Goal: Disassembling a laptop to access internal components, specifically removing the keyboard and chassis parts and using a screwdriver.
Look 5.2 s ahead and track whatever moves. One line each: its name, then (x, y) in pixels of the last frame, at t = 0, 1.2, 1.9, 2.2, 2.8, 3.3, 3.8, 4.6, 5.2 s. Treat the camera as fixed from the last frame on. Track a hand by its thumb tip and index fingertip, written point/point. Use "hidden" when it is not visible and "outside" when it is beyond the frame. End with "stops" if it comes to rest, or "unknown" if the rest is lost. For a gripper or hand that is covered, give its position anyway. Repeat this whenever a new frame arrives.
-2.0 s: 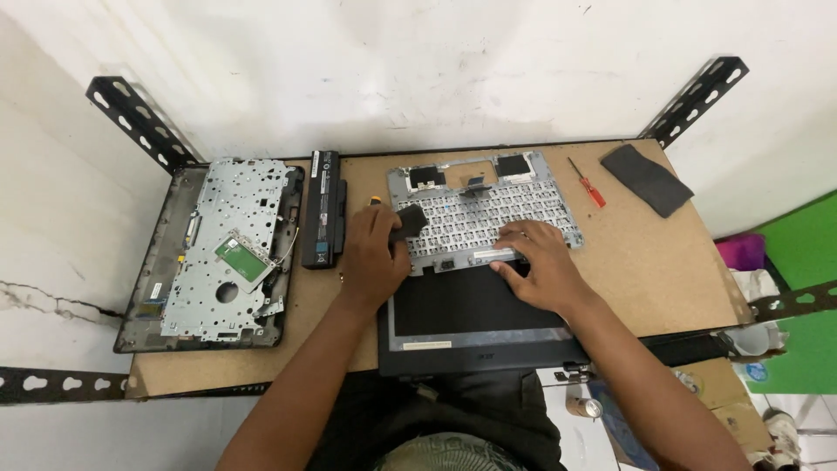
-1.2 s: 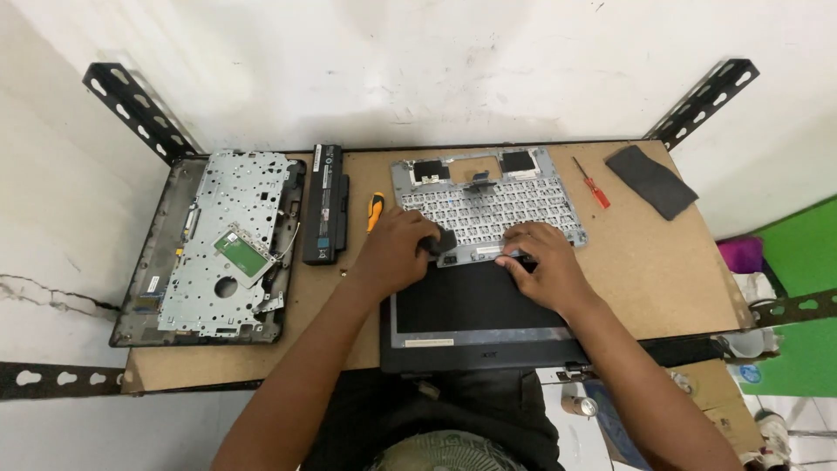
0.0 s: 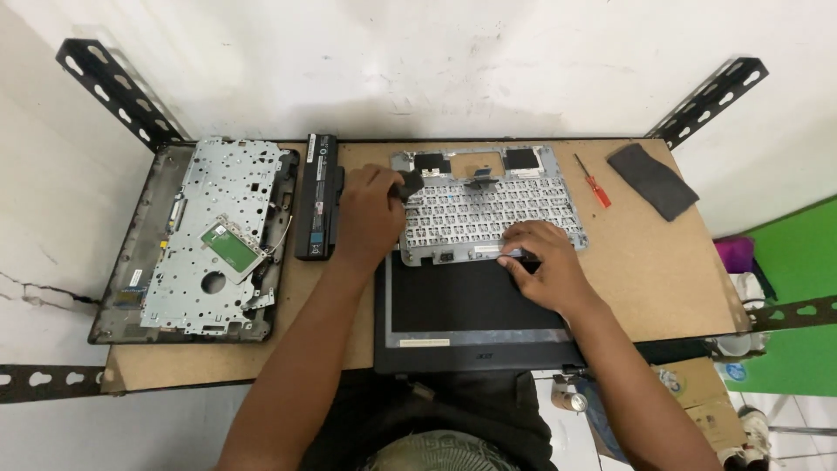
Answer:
curled black foam cloth: (408, 184) (426, 180) (461, 168) (478, 176) (471, 196) (459, 178) (465, 197) (374, 178) (360, 179)
left hand: (387, 194)/(402, 186) (418, 203)/(410, 194) (458, 176)/(460, 147) (467, 167)/(473, 153) (473, 194)/(477, 186) (456, 176)/(458, 171) (464, 201)/(467, 191) (392, 188)/(359, 148) (405, 387)/(411, 334)
right hand: (498, 258)/(500, 253) (500, 193)/(508, 176) (483, 185)/(483, 182) (477, 191)/(481, 193) (482, 207)/(479, 203) (485, 206)/(480, 203) (482, 208)/(478, 203) (547, 211)/(556, 194) (556, 202)/(575, 173)

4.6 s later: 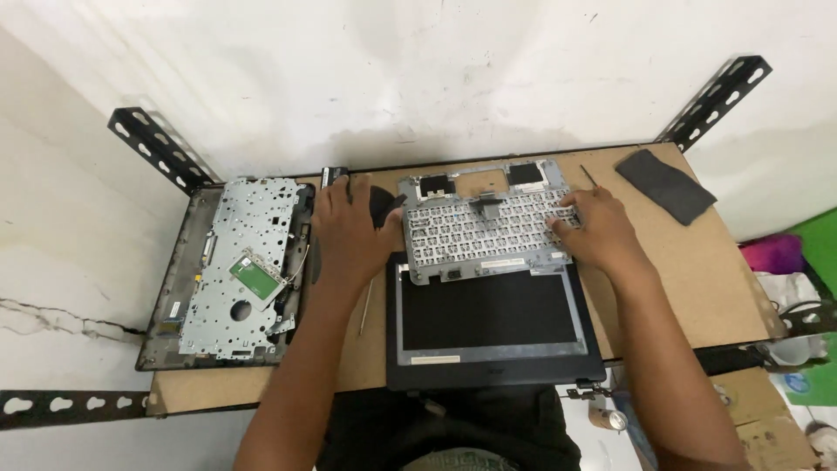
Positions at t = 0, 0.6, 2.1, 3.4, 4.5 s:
laptop with silver keyboard chassis and hinged screen: (487, 235) (495, 235) (525, 258) (486, 284) (516, 241)
left hand: (397, 212)/(365, 178) (418, 404)/(421, 351) (416, 293)/(423, 279) (442, 347)/(447, 300) (421, 225)/(407, 201)
right hand: (552, 224)/(561, 207) (559, 215)/(577, 185) (620, 229)/(614, 204) (587, 239)/(562, 215) (621, 266)/(631, 241)

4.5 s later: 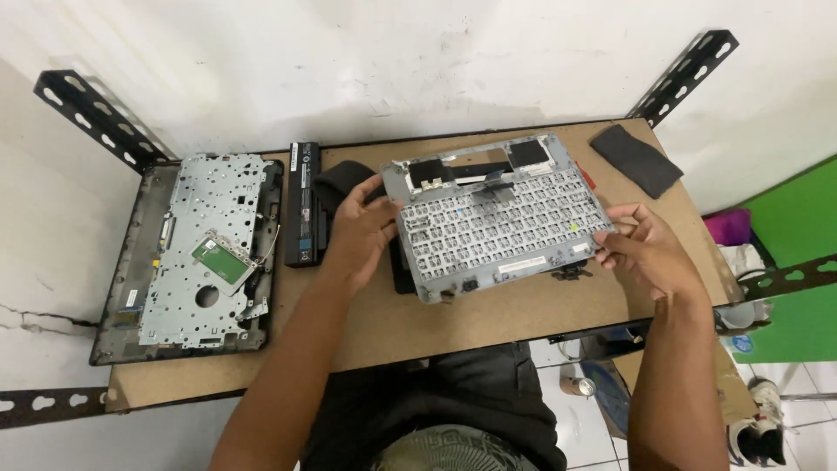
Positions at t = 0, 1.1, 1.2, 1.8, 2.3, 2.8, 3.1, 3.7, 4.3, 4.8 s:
laptop with silver keyboard chassis and hinged screen: (497, 216) (480, 215) (480, 214) (484, 216) (484, 217) (487, 217) (487, 220) (493, 222) (489, 228) (480, 243)
left hand: (402, 201)/(384, 177) (408, 202)/(370, 166) (414, 212)/(368, 169) (421, 226)/(384, 175) (422, 228)/(396, 182) (427, 227)/(402, 187) (427, 230)/(404, 189) (428, 228)/(401, 194) (403, 225)/(388, 236) (404, 257)/(399, 228)
right hand: (598, 239)/(607, 215) (566, 260)/(581, 242) (568, 265)/(580, 239) (576, 263)/(581, 247) (577, 264)/(583, 248) (577, 263)/(589, 256) (578, 268)/(588, 261) (581, 275)/(597, 267) (580, 276)/(594, 267) (577, 274)/(577, 249)

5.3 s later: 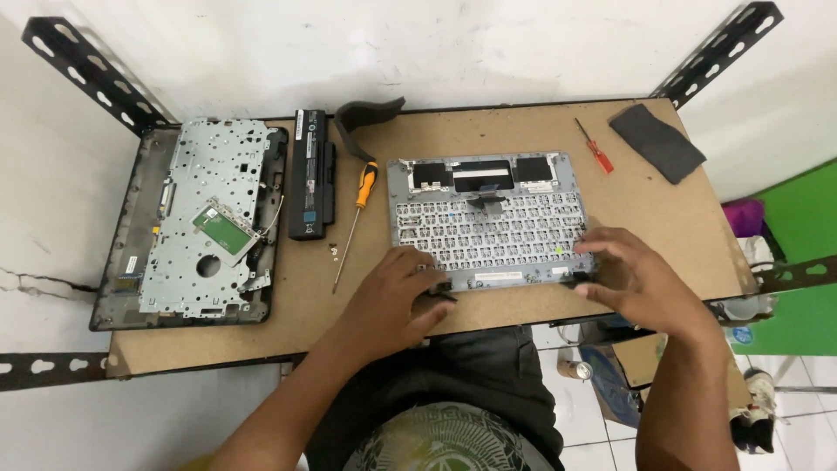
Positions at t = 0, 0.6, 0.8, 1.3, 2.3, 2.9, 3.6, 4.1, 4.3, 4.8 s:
left hand: (452, 307)/(447, 278) (430, 299)/(431, 284) (428, 300)/(431, 285) (431, 296)/(428, 284) (430, 290)/(425, 286) (432, 292)/(428, 284) stops
right hand: (580, 292)/(571, 252) (577, 300)/(573, 269) (579, 291)/(572, 270) (576, 279)/(576, 267) (578, 268)/(579, 267) (577, 267)/(573, 268) (579, 263)/(573, 264) (584, 259)/(577, 257) (578, 258)/(580, 258) (579, 253)/(576, 254)

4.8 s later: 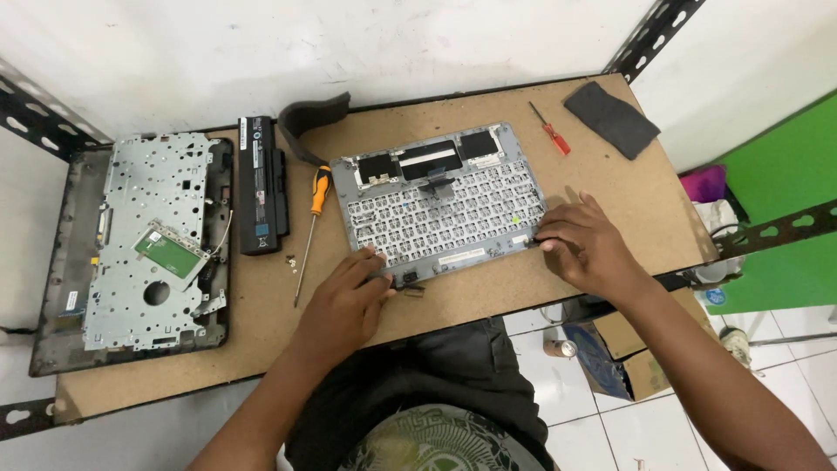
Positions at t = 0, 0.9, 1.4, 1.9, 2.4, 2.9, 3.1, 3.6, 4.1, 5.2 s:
laptop with silver keyboard chassis and hinged screen: (439, 205) (438, 203) (436, 199) (439, 202) (438, 202) (440, 200) (440, 201) (440, 202) (439, 200) (466, 224)
left hand: (396, 289)/(393, 281) (396, 290)/(392, 282) (394, 286)/(392, 280) (392, 285)/(388, 279) (391, 283)/(388, 277) (390, 284)/(388, 278) (390, 285)/(388, 279) (390, 283)/(386, 278) (391, 282)/(387, 275) (439, 342)/(442, 320)
right hand: (541, 239)/(539, 240) (532, 230)/(531, 222) (531, 223)/(532, 223) (536, 239)/(538, 226) (533, 231)/(536, 230) (529, 227)/(542, 230) (531, 228)/(542, 227) (529, 228)/(538, 224) (553, 218)/(554, 211) (540, 198)/(554, 177)

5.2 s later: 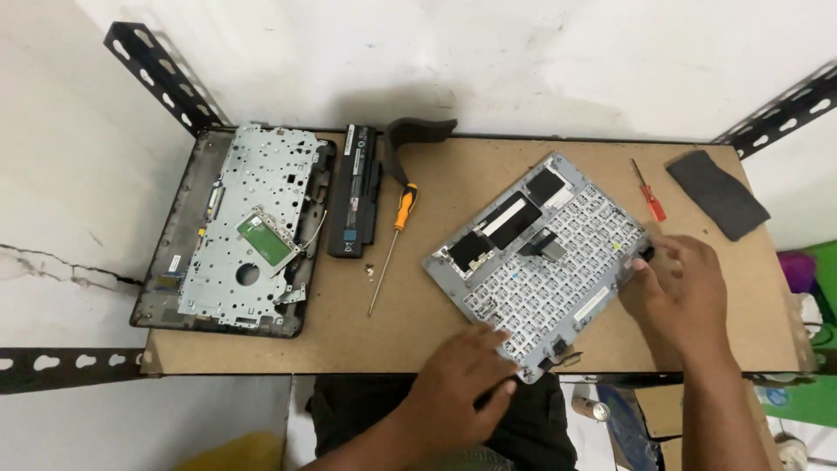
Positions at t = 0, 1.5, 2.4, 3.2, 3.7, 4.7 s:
laptop with silver keyboard chassis and hinged screen: (541, 264) (525, 257) stops
small red screwdriver: (650, 194) (650, 194) (650, 194) (650, 190) (647, 182) (460, 248)
left hand: (511, 387)/(516, 365) (624, 399)/(620, 389) (365, 278)/(373, 264) (374, 264)/(369, 279) (371, 262)/(369, 274) (397, 238)/(403, 242)
right hand: (635, 261)/(652, 240) (526, 197)/(521, 196) (419, 221)/(420, 204) (666, 198)/(683, 188) (653, 192)/(656, 198) (489, 261)/(476, 247)

